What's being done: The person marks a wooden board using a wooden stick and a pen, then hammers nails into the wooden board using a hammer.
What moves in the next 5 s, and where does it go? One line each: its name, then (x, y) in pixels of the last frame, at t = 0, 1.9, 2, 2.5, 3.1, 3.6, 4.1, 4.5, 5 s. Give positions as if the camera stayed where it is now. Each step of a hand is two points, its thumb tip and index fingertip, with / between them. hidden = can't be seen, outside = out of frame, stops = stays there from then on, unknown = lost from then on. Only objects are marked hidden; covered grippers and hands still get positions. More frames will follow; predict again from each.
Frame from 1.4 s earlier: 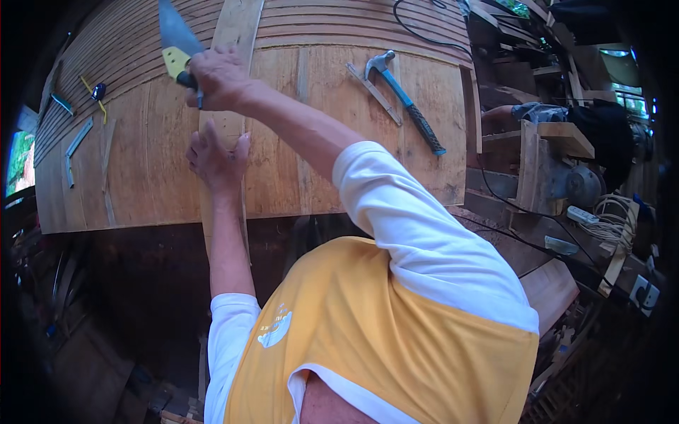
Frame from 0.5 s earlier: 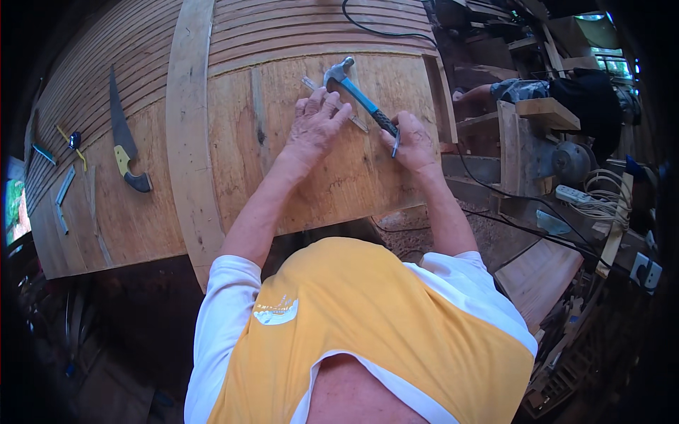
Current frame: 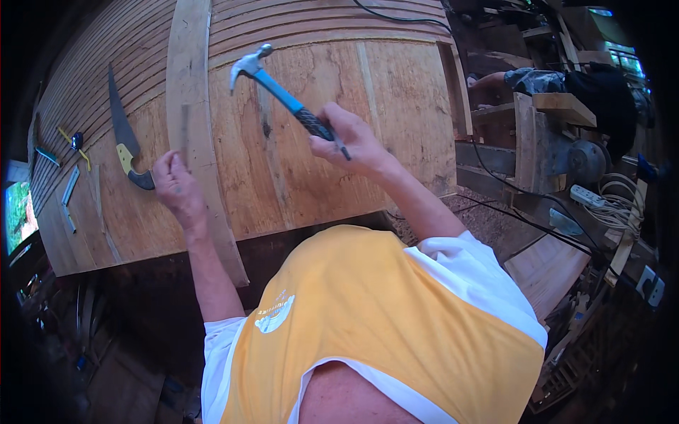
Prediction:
claw hammer with blue and black handle: (286, 100) (149, 154) stops
ballpoint pen: (342, 147) (423, 137) (423, 137) (423, 136) (415, 134) (416, 139) (415, 138) (414, 140) (421, 134)
narrow wooden stick: (185, 138) (133, 196) (133, 196) (133, 194) (125, 186) (188, 183) (315, 184) (312, 185) (318, 195)
left hand: (175, 158)/(175, 152) (166, 188)/(149, 189) (165, 188)/(149, 188) (165, 186)/(148, 186) (137, 193)/(134, 195) (195, 201)/(187, 188) (324, 206)/(327, 188) (338, 207)/(333, 187) (336, 211)/(340, 199)
right hand: (313, 140)/(325, 129) (420, 118)/(426, 116) (420, 117)/(425, 115) (419, 117)/(425, 114) (413, 116)/(419, 114) (413, 119)/(421, 118) (413, 119)/(419, 117) (412, 120)/(418, 118) (416, 116)/(423, 113)

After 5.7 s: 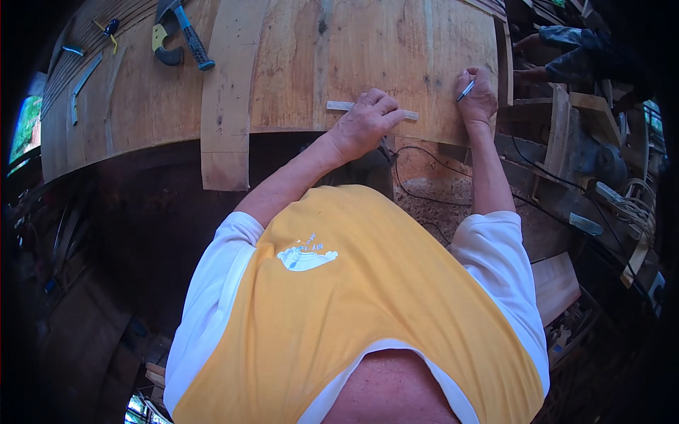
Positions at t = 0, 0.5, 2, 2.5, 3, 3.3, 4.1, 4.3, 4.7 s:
left hand: (384, 123)/(405, 115) (388, 133)/(400, 124) (327, 110)/(322, 104) (326, 109)/(324, 102) (328, 109)/(326, 97) (328, 102)/(326, 95) (327, 100)/(325, 92) stops

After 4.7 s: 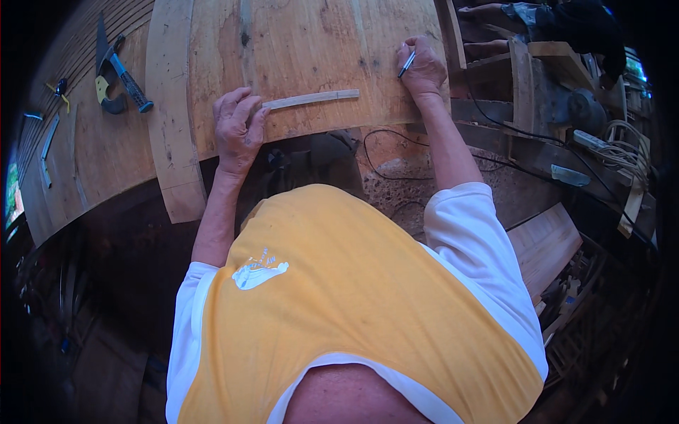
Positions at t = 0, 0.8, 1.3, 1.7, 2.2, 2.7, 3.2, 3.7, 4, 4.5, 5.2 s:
narrow wooden stick: (309, 99) (307, 92) (157, 115) stops
wider flat wooden stick: (73, 139) (73, 139) (73, 139) (73, 139) (73, 146) (93, 111) (322, 101) (317, 99) (317, 100) (316, 99) (330, 101)
left hand: (263, 109)/(258, 100) (291, 101)/(293, 92) (135, 115)/(132, 111) (77, 149)/(64, 153) (79, 151)/(72, 160) (111, 117)/(104, 107) (315, 110)/(327, 91) (313, 108)/(324, 90) (313, 107)/(323, 91) (313, 109)/(325, 90) (328, 112)/(334, 93)

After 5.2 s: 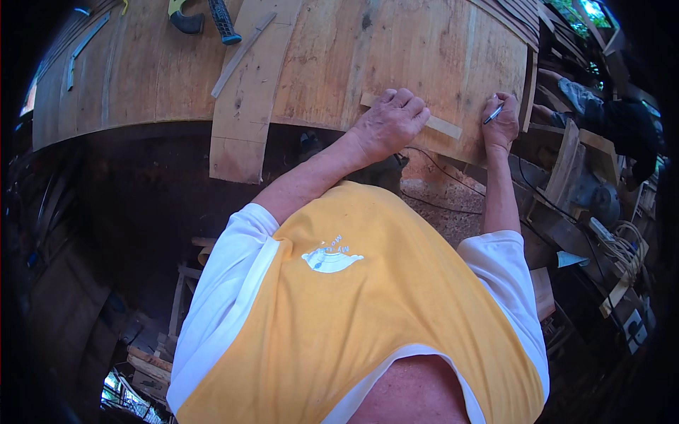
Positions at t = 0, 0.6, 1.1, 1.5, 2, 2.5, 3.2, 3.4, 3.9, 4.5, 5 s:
ballpoint pen: (493, 114) (494, 115) (493, 115) (484, 112) (498, 138) (464, 169) (464, 163) (463, 163) (498, 172) (517, 165) (515, 167)
wider flat wooden stick: (414, 116) (414, 115) (412, 114) (413, 113) (443, 117) (453, 119) (448, 118) (448, 118) (462, 104) (460, 130) (470, 132)
left hand: (412, 127)/(425, 112) (412, 126)/(424, 112) (412, 124)/(426, 110) (401, 121)/(421, 110) (397, 117)/(419, 105) (396, 119)/(418, 107) (400, 119)/(419, 107) (402, 118)/(419, 106) (450, 105)/(463, 97) (450, 100)/(458, 101) (447, 116)/(455, 114)
right hand: (493, 96)/(498, 96) (494, 96)/(499, 96) (492, 96)/(497, 95) (487, 93)/(493, 94) (501, 106)/(501, 101) (460, 146)/(466, 141) (457, 142)/(462, 140) (456, 140)/(460, 138) (501, 146)/(508, 145) (513, 139)/(509, 141) (511, 139)/(508, 142)

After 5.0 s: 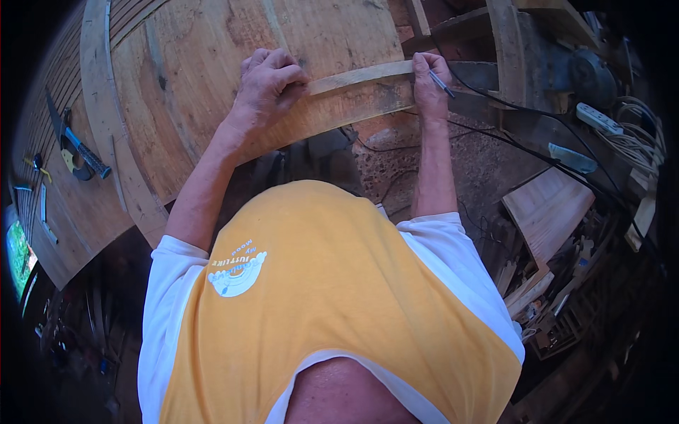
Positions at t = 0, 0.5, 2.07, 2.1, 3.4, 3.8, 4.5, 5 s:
ballpoint pen: (440, 83) (452, 95) (417, 42) (416, 42) (409, 47) (411, 46) (414, 45) (431, 39)
wider flat wooden stick: (358, 76) (363, 73) (85, 199) (84, 199) (82, 201) (83, 201) (82, 199) (82, 193)
left hand: (299, 88)/(303, 81) (305, 96)/(307, 74) (94, 192)/(85, 194) (94, 191)/(85, 194) (92, 193)/(84, 197) (92, 193)/(84, 197) (93, 191)/(84, 196) (96, 185)/(89, 190)
right hand: (415, 54)/(416, 58) (424, 57)/(416, 65) (407, 25)/(411, 39) (407, 26)/(411, 40) (401, 26)/(409, 36) (400, 27)/(408, 36) (403, 27)/(411, 36) (417, 23)/(423, 33)

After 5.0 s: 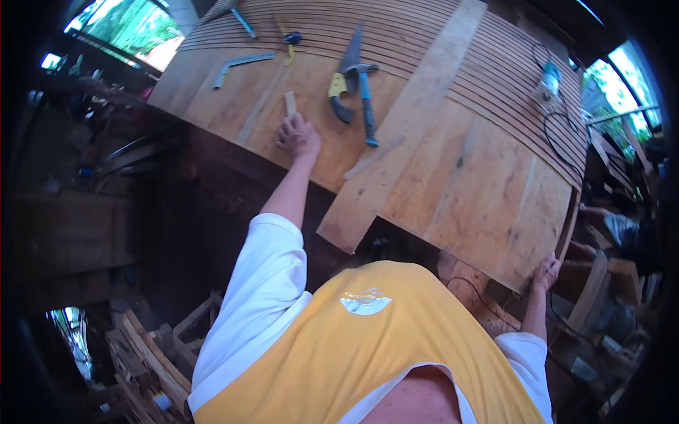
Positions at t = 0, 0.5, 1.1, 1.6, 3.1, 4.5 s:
wider flat wooden stick: (292, 111) (287, 114) (286, 112) (289, 111) (286, 113) (297, 126)
left hand: (307, 125)/(297, 118) (309, 126)/(296, 119) (311, 125)/(296, 116) (308, 125)/(296, 117) (299, 122)/(288, 113) (364, 178)/(353, 159)

